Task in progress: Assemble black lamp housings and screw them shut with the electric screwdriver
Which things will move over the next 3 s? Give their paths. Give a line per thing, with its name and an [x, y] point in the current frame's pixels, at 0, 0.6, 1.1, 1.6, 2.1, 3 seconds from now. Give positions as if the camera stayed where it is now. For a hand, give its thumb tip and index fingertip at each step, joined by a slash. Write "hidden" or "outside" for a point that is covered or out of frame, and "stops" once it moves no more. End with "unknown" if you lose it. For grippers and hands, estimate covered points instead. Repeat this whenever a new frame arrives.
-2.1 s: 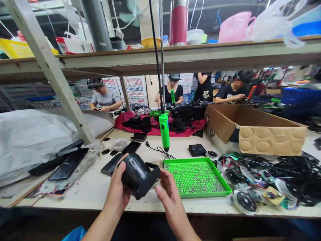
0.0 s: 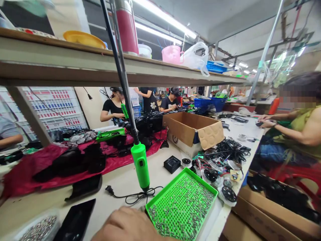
green electric screwdriver: [141, 166] [125, 174] [124, 178] [143, 179] [161, 187] [155, 219]

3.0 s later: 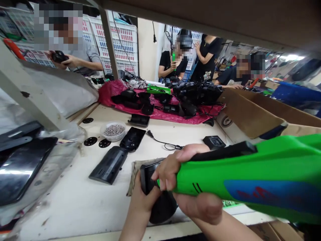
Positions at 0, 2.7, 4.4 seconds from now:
green electric screwdriver: [246, 177] [282, 195] [269, 174]
black lamp housing with motor and wiring: hidden [152, 189] [139, 192]

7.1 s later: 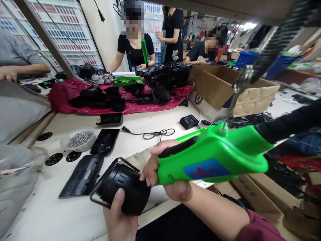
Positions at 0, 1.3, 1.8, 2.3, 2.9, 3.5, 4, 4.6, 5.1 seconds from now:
green electric screwdriver: [208, 157] [208, 165] [166, 110] stops
black lamp housing with motor and wiring: [122, 188] [121, 192] [122, 182] [123, 181] [125, 185] [126, 189] [123, 187] [121, 187] [123, 185]
black curved housing cover: hidden hidden hidden hidden [134, 175] [139, 175] [146, 151] [134, 149] [136, 148]
left hand: [120, 184]/[118, 172] [117, 186]/[117, 174] [79, 197]/[108, 173] [108, 176]/[125, 166] [104, 177]/[123, 167] [102, 174]/[125, 164] [97, 179]/[119, 164] stops
right hand: [182, 191]/[156, 154] [197, 192]/[167, 153] [165, 163]/[177, 131] [124, 209]/[128, 156] [126, 203]/[130, 158] [128, 194]/[132, 157] [137, 162]/[142, 138] [131, 163]/[135, 138] [133, 159]/[139, 137]

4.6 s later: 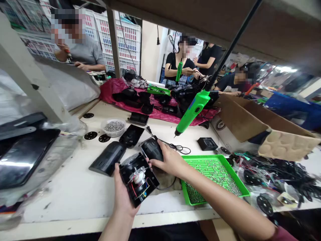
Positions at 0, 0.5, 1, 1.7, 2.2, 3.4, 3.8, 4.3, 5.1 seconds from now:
black lamp housing with motor and wiring: [138, 179] [140, 178] [139, 178] [139, 179] [141, 178] [154, 182] [154, 179] [154, 180] [151, 180]
small green circuit board: [143, 193] [145, 190] [145, 191] [146, 192] [159, 189] [171, 185] [168, 194] [165, 197] [163, 197]
left hand: [121, 163]/[141, 157] [122, 163]/[141, 157] [121, 163]/[140, 155] [120, 165]/[140, 156] [123, 164]/[141, 157] [144, 161]/[145, 156] [148, 187]/[140, 168] [151, 188]/[145, 169] [153, 185]/[146, 168]
right hand: [151, 161]/[157, 140] [151, 158]/[159, 141] [160, 164]/[155, 157] [158, 183]/[156, 175] [165, 175]/[159, 175] [173, 173]/[168, 176] [171, 188]/[168, 191] [165, 185]/[159, 186] [160, 176]/[157, 179]

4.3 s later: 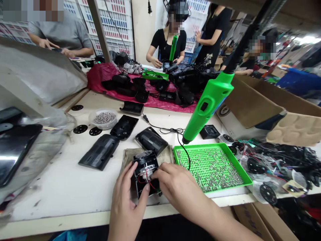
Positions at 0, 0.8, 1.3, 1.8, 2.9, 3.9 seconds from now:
left hand: [143, 183]/[136, 164] [145, 180]/[138, 162] [145, 182]/[138, 162] [144, 183]/[139, 161] [145, 190]/[129, 163] [144, 185]/[129, 154]
right hand: [159, 179]/[152, 181] [152, 171]/[150, 173] [151, 173]/[148, 172] [156, 169]/[156, 169] [157, 170]/[156, 168] [154, 164]/[153, 169]

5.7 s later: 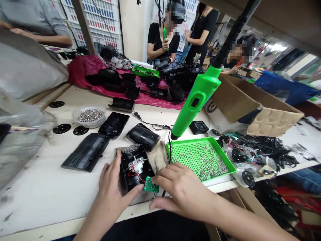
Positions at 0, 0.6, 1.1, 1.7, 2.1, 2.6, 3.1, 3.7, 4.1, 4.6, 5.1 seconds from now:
black lamp housing with motor and wiring: [136, 168] [135, 169] [135, 168] [136, 167] [136, 164] [134, 164] [136, 163] [135, 163] [138, 161] stops
small green circuit board: [151, 185] [139, 184] [140, 183] [141, 180] hidden hidden hidden hidden hidden [143, 178] [144, 176]
left hand: [138, 178]/[120, 152] [139, 184]/[119, 153] [140, 183]/[120, 153] [136, 187]/[142, 179] [144, 180]/[147, 175] [144, 182]/[148, 175] [145, 181]/[148, 175] [144, 182]/[148, 175] [143, 182]/[147, 174] [139, 187]/[144, 177] [137, 185]/[144, 178]
right hand: [149, 205]/[155, 185] [143, 181]/[142, 183] [142, 180]/[144, 181] [157, 166]/[157, 162] [156, 163]/[157, 169] [155, 163]/[156, 168] [159, 173]/[153, 174] [157, 176]/[151, 173] [157, 179]/[151, 173] [158, 181]/[152, 177] [156, 178]/[154, 178]

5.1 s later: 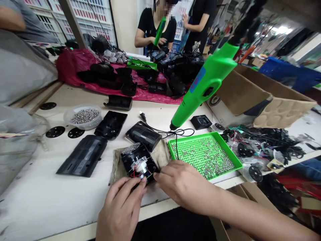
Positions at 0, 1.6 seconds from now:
right hand: [158, 180]/[156, 179] [161, 153]/[156, 147]

